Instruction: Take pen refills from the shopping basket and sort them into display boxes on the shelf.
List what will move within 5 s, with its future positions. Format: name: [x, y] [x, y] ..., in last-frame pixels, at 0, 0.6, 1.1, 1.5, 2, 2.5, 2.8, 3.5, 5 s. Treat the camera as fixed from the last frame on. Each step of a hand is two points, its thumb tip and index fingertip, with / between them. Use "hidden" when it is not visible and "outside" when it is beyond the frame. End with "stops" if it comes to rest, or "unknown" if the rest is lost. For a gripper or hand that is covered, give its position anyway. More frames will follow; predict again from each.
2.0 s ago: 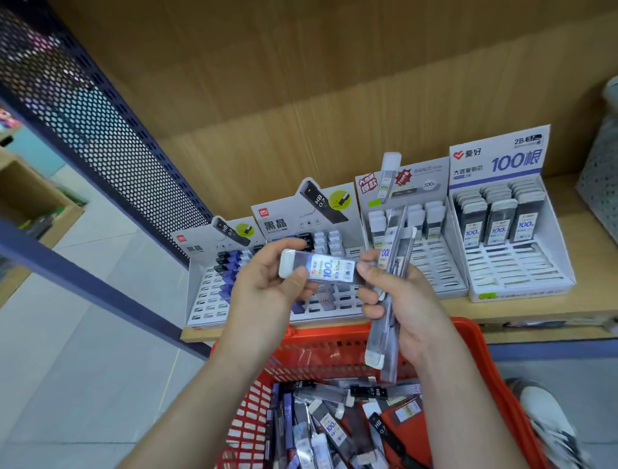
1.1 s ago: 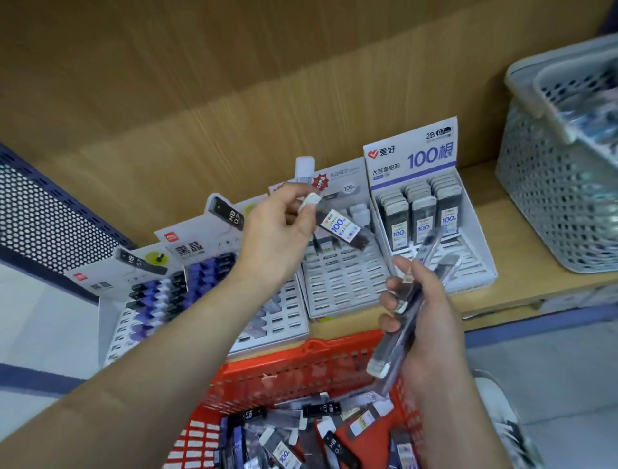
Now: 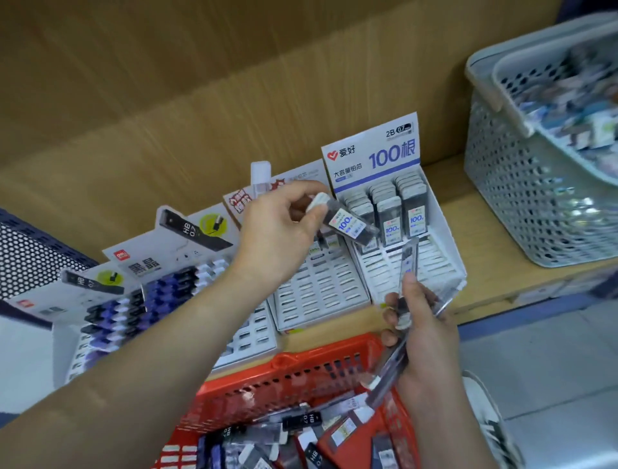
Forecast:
wide '100' lead refill case: [345, 221] [397, 229] stops
wide '100' lead refill case: [408, 278] [443, 284] [433, 278] [402, 261] [346, 292] [365, 229] [371, 236] [374, 236] hidden
wide '100' lead refill case: hidden hidden hidden hidden hidden hidden hidden [398, 313] [424, 217]
left hand: [321, 204]/[330, 193] [392, 211]/[402, 195] [394, 200]/[394, 199] [410, 258]/[406, 239] [325, 288]/[336, 261] [356, 207]/[357, 201] [370, 217]/[369, 207] [366, 213]/[370, 212] [427, 195]/[425, 191]
right hand: [404, 270]/[401, 283] [443, 275]/[438, 285] [440, 274]/[414, 281] [407, 262]/[388, 259] [382, 277]/[387, 272] [427, 302]/[425, 295] [430, 303]/[432, 287] [431, 297]/[438, 274] unknown

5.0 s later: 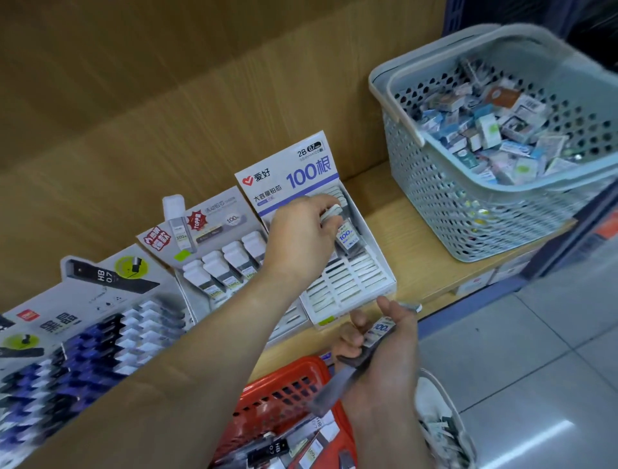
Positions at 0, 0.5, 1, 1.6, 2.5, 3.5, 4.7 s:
slim translucent refill tube: hidden [334, 390] [341, 381] [334, 337] [72, 459] [152, 380] hidden
wide '100' lead refill case: hidden [376, 332] [381, 330] [369, 335] [150, 411] [235, 373] [226, 312]
left hand: [339, 211]/[339, 207] [345, 213]/[333, 221] [349, 211]/[343, 196] [309, 334]/[323, 337] [50, 447]/[45, 441] [139, 374]/[151, 357] [183, 299]/[192, 283]

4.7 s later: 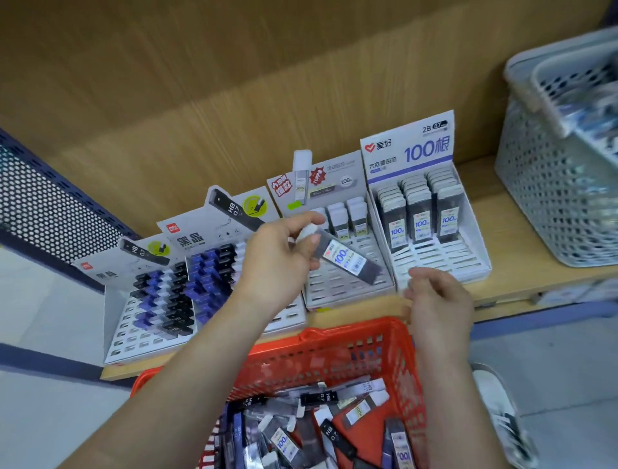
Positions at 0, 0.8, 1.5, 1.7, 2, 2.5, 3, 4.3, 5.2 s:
wide '100' lead refill case: [342, 255] [401, 233] [405, 235] [404, 234] [403, 230] stops
left hand: [315, 234]/[329, 221] [392, 220]/[401, 216] [403, 217]/[410, 205] [402, 215]/[408, 206] [388, 211]/[407, 191] [292, 367]/[304, 360] outside/[236, 442] outside [173, 443]/[193, 446]
right hand: [413, 279]/[403, 271] [429, 300]/[449, 264] [423, 302]/[449, 266] [423, 302]/[448, 266] [426, 300]/[448, 264] [358, 334]/[352, 342] [311, 461]/[342, 412] outside outside

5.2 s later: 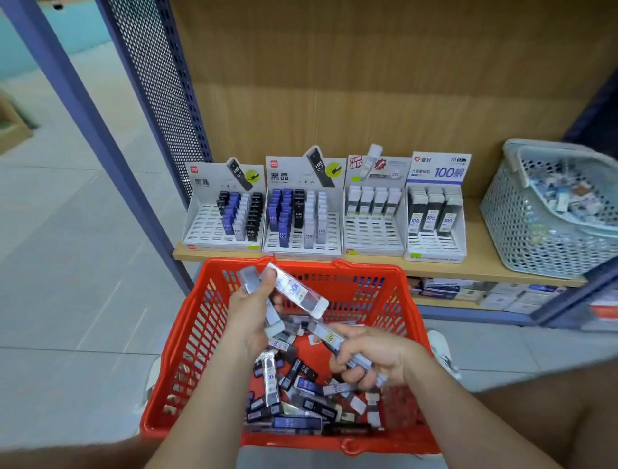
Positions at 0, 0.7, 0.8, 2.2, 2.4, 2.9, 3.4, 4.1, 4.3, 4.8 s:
slim translucent refill tube: hidden hidden hidden [301, 252] [297, 251] [309, 233] [320, 230] [325, 232] hidden hidden
slim blue refill tube: hidden hidden hidden [312, 247] [321, 245] [342, 239] [363, 238] [356, 239] [356, 229] [308, 241]
wide '100' lead refill case: hidden hidden hidden [315, 265] [325, 259] [343, 251] [364, 252] [363, 249] [361, 247] [322, 243]
bunch of black and clear refill cases: [343, 350] [331, 304] [327, 305] [334, 256] [345, 253] [361, 246] [380, 250] [377, 250] [375, 247] [338, 237]
left hand: [277, 271]/[282, 281] [293, 262]/[306, 271] [297, 262]/[310, 269] [296, 262]/[302, 265] [282, 264]/[289, 259] [294, 225]/[297, 217] [314, 221]/[318, 216] [322, 223]/[326, 223] [356, 237]/[359, 223] [309, 246]/[318, 224]
right hand: [337, 363]/[315, 332] [302, 294]/[302, 286] [302, 297]/[297, 288] [295, 260]/[297, 256] [306, 254]/[307, 256] [326, 248]/[328, 248] [347, 245]/[346, 246] [347, 242]/[347, 243] [348, 238]/[341, 236] [304, 238]/[307, 231]

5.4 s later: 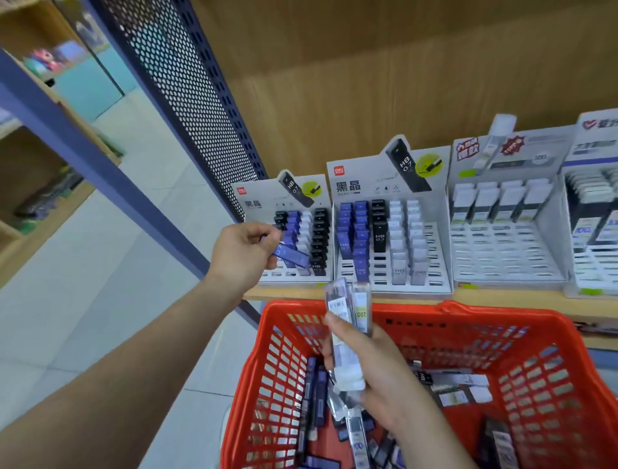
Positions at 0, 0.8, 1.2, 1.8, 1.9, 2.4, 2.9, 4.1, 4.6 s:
slim blue refill tube: [288, 253] [279, 262] [280, 263] [280, 265] [280, 265] [280, 265] hidden hidden hidden
wide '100' lead refill case: [343, 334] [304, 342] [311, 341] [323, 330] [326, 331] [283, 343] [344, 293] outside outside
wide '100' lead refill case: hidden hidden hidden hidden hidden [354, 324] [406, 330] outside outside
bunch of black and clear refill cases: [361, 314] [324, 329] [331, 324] [347, 304] [349, 301] [375, 292] [433, 297] outside outside
left hand: [276, 231]/[282, 235] [269, 255]/[277, 249] [271, 254]/[274, 250] [329, 297]/[326, 310] [326, 297]/[324, 305] [319, 302]/[336, 298] [319, 267]/[309, 261] outside/[614, 208] outside
right hand: [320, 317]/[317, 329] [286, 340]/[281, 342] [291, 339]/[288, 337] [309, 307]/[303, 316] [312, 305]/[306, 318] [317, 304]/[314, 303] [367, 322]/[360, 320] outside outside

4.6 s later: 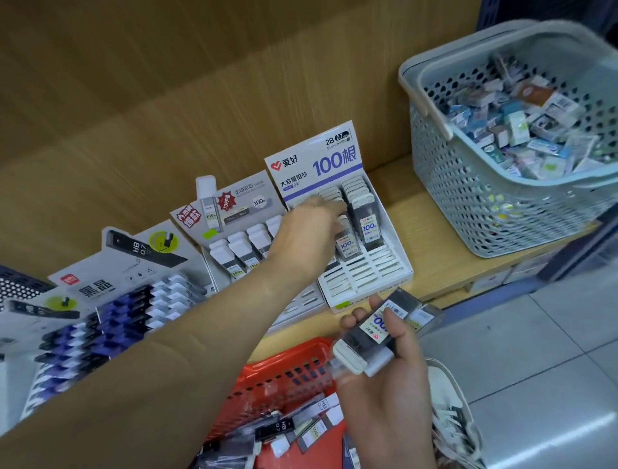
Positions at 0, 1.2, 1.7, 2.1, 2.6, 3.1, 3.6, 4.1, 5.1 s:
wide '100' lead refill case: [377, 329] [348, 300] [326, 301] [343, 235] [369, 225] [375, 228] [382, 228] [379, 231] [375, 233]
slim translucent refill tube: [379, 362] [336, 363] [349, 367] [375, 370] [392, 368] [388, 369] [387, 371] [379, 373] [336, 327]
bunch of black and clear refill cases: [417, 320] [378, 332] [391, 332] [417, 334] [427, 325] [422, 322] [422, 321] [416, 321] [413, 322]
left hand: [331, 223]/[338, 212] [319, 316]/[318, 263] [293, 319]/[309, 275] [318, 224]/[336, 201] [350, 208]/[361, 185] [365, 209]/[379, 190] [377, 211]/[395, 198] [374, 206]/[376, 196] [312, 315]/[318, 333]
right hand: [392, 322]/[369, 297] [357, 290]/[345, 282] [366, 299]/[363, 295] [399, 312]/[401, 294] [404, 301]/[403, 309] [400, 300]/[398, 304] [395, 297]/[391, 304] [391, 297]/[382, 304] [398, 302]/[394, 302]

